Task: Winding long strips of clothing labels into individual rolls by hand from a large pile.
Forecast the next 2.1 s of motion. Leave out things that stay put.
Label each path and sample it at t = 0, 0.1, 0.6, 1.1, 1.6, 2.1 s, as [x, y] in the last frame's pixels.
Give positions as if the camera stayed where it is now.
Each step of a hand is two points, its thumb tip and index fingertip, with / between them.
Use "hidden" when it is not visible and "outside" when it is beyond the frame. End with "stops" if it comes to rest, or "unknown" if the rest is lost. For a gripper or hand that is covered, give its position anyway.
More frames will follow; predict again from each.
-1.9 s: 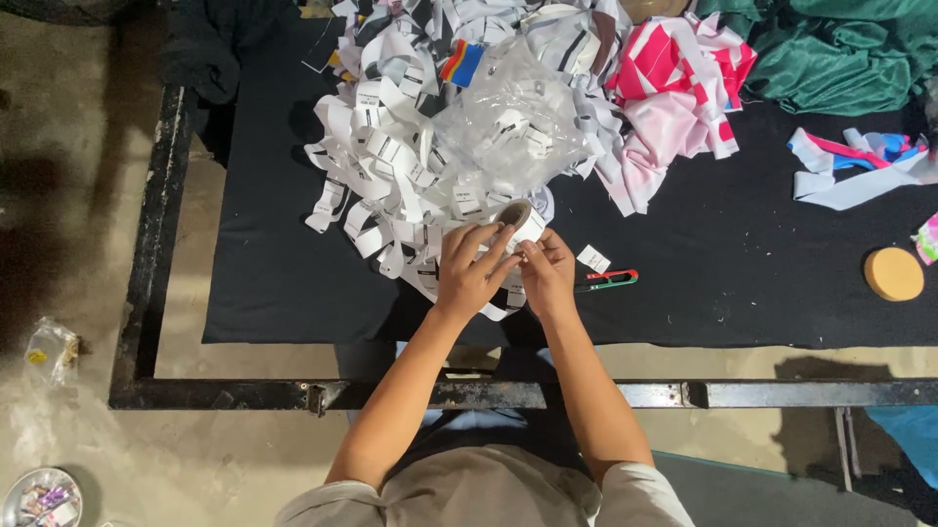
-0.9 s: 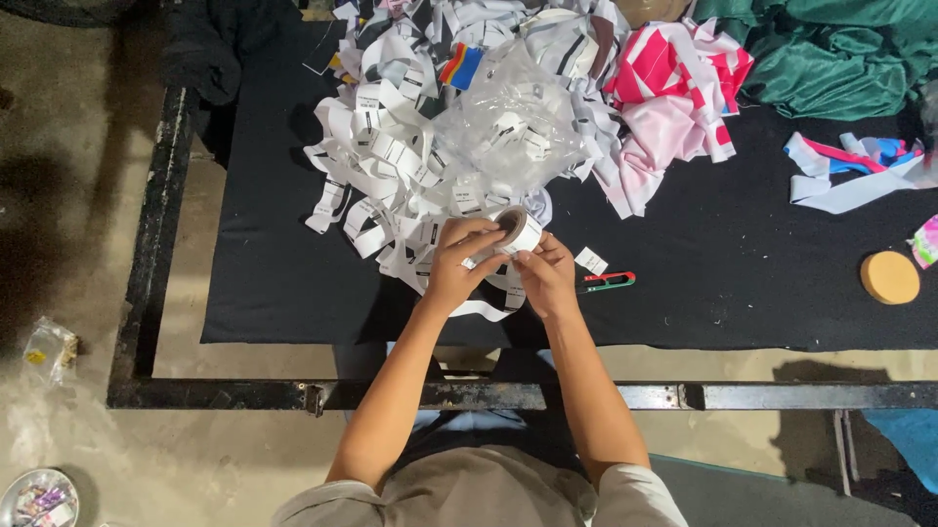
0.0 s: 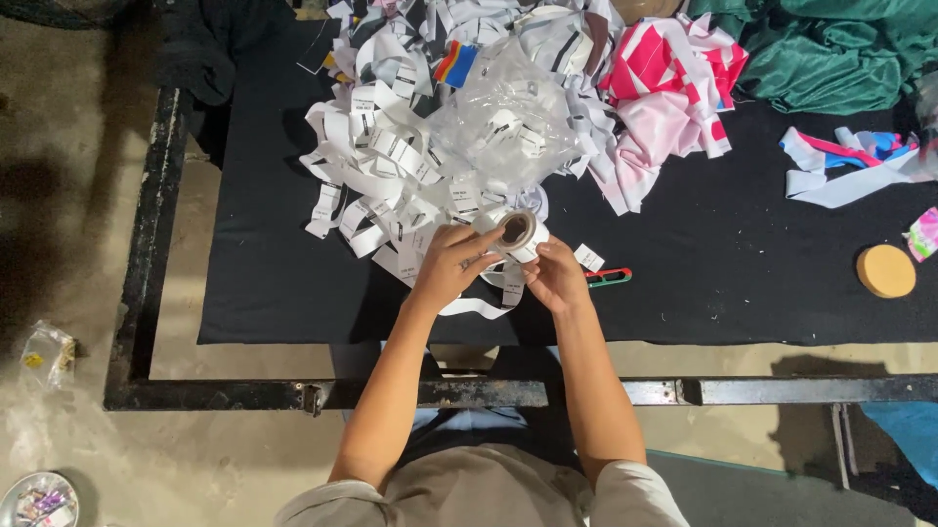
roll of white clothing labels: [520, 234] [517, 237] [493, 224] [512, 298] [313, 247] [214, 207]
long tangled white label strip: [397, 201] [397, 201] [397, 201] [430, 215] [513, 216] [482, 227]
left hand: [498, 254]/[504, 232] [497, 255]/[504, 237] [498, 248]/[485, 240] [500, 325]/[490, 308] [307, 261]/[311, 259] [206, 239]/[222, 205]
right hand: [534, 247]/[528, 240] [532, 246]/[527, 239] [519, 238]/[504, 253] [626, 209]/[582, 193] [790, 126]/[856, 103] [694, 186]/[676, 151]

